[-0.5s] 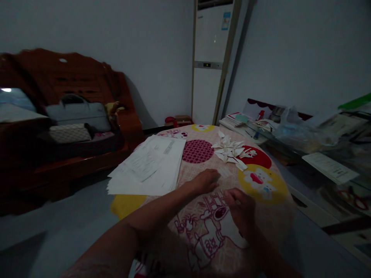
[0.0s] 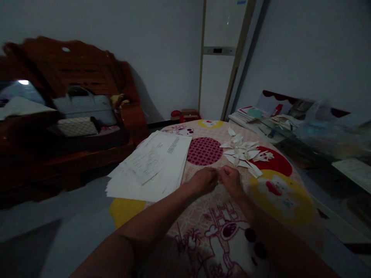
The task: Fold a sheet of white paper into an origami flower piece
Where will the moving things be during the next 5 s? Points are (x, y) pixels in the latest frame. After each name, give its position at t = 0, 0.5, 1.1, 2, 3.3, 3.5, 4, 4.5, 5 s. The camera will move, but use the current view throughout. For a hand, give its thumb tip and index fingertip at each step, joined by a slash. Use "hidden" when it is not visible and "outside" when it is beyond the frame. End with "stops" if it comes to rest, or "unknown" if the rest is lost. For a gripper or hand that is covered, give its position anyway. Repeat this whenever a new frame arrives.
square white paper sheet with faint print: (146, 163) (146, 163) (152, 157) (214, 164) (218, 184) (217, 184) stops
left hand: (214, 182)/(216, 179) (164, 166)/(165, 157) (167, 156)/(166, 157) (206, 161)/(201, 165) (209, 184)/(202, 188) (206, 183)/(200, 186) (204, 184)/(197, 187) stops
right hand: (219, 170)/(220, 178) (221, 169)/(221, 175) (229, 167)/(226, 166) (230, 167)/(246, 146) (233, 191)/(235, 191) (232, 188)/(229, 178) (231, 185)/(227, 181) (231, 184)/(228, 181) (232, 182)/(230, 180)

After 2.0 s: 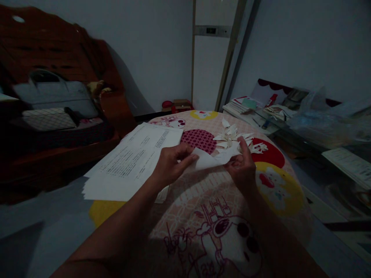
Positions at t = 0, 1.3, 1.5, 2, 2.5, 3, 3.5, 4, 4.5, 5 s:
square white paper sheet with faint print: (206, 160) (211, 179) (210, 179) (209, 179) (209, 178) (209, 178) (210, 177) (208, 178) (215, 171) (207, 194)
left hand: (197, 157)/(192, 160) (202, 179)/(195, 183) (198, 178)/(192, 182) (196, 179)/(189, 182) (196, 179)/(188, 182) (196, 178)/(188, 181) (196, 178)/(188, 181) (189, 182)/(185, 181) (197, 174)/(193, 174) (191, 165)/(192, 166)
right hand: (224, 161)/(241, 138) (227, 185)/(228, 185) (226, 182)/(222, 172) (225, 179)/(221, 175) (224, 177)/(222, 174) (225, 176)/(224, 173) (233, 184)/(232, 176) (234, 186)/(231, 177) (230, 181)/(230, 174) (231, 191)/(221, 188)

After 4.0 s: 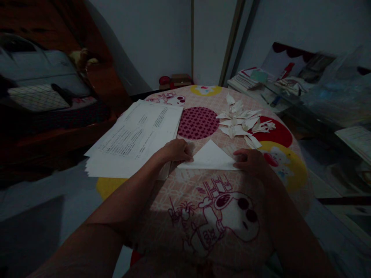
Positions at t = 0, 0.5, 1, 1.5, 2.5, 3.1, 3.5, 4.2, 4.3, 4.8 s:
square white paper sheet with faint print: (210, 158) (217, 150) (208, 172) (209, 172) (218, 157) (208, 152) (211, 156) (205, 150) stops
left hand: (191, 161)/(186, 161) (199, 153)/(195, 153) (192, 144)/(193, 145) (193, 148)/(196, 145) (199, 157)/(211, 152) (202, 175)/(212, 163) (209, 169)/(201, 170) (196, 150)/(189, 154) (195, 150)/(189, 153) (194, 149)/(187, 150)
right hand: (236, 165)/(233, 157) (232, 160)/(232, 154) (233, 170)/(222, 167) (235, 173)/(228, 176) (238, 159)/(236, 147) (225, 172)/(218, 169) (227, 168)/(222, 167) (221, 151)/(222, 153) (220, 149)/(221, 151) (219, 147)/(220, 148)

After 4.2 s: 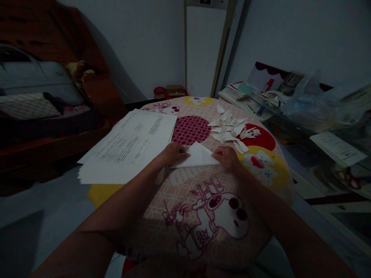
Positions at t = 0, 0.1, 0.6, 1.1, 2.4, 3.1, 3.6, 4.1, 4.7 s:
square white paper sheet with faint print: (198, 156) (198, 156) (198, 156) (200, 155) (157, 125) (147, 125) stops
small stack of square printed papers: (338, 148) (338, 148) (338, 148) (338, 148) (338, 148) (337, 145) (360, 137) (182, 93) (156, 134)
left hand: (190, 155)/(183, 159) (189, 155)/(182, 159) (187, 155)/(181, 156) (187, 155)/(181, 156) (142, 121)/(144, 120) unknown
right hand: (213, 156)/(214, 157) (212, 154)/(213, 156) (211, 152)/(212, 154) (226, 161)/(227, 160) (257, 147)/(254, 145) (321, 162)/(321, 159) (354, 155)/(351, 147) (203, 135)/(194, 127) (197, 158)/(190, 162)

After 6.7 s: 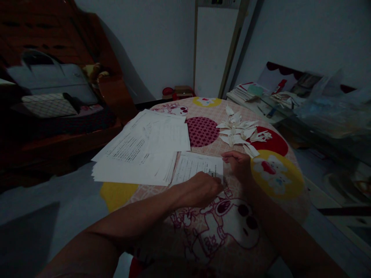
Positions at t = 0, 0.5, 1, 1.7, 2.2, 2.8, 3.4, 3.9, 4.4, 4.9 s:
square white paper sheet with bold heading: (199, 170) (201, 186) (216, 170) (213, 161) (212, 162) (211, 159) (211, 158) (211, 158) (213, 158) (219, 159)
left hand: (215, 194)/(213, 197) (194, 155)/(194, 156) (206, 184)/(215, 169) (204, 170)/(197, 172) (199, 162)/(193, 166) (197, 158)/(193, 160) stops
right hand: (229, 158)/(222, 156) (218, 170)/(215, 159) (237, 160)/(234, 155) (231, 169)/(227, 165) (230, 165)/(233, 169) (226, 159)/(227, 162) (226, 158)/(228, 161) (225, 157)/(227, 160) (225, 157)/(227, 160) (242, 151)/(241, 153)

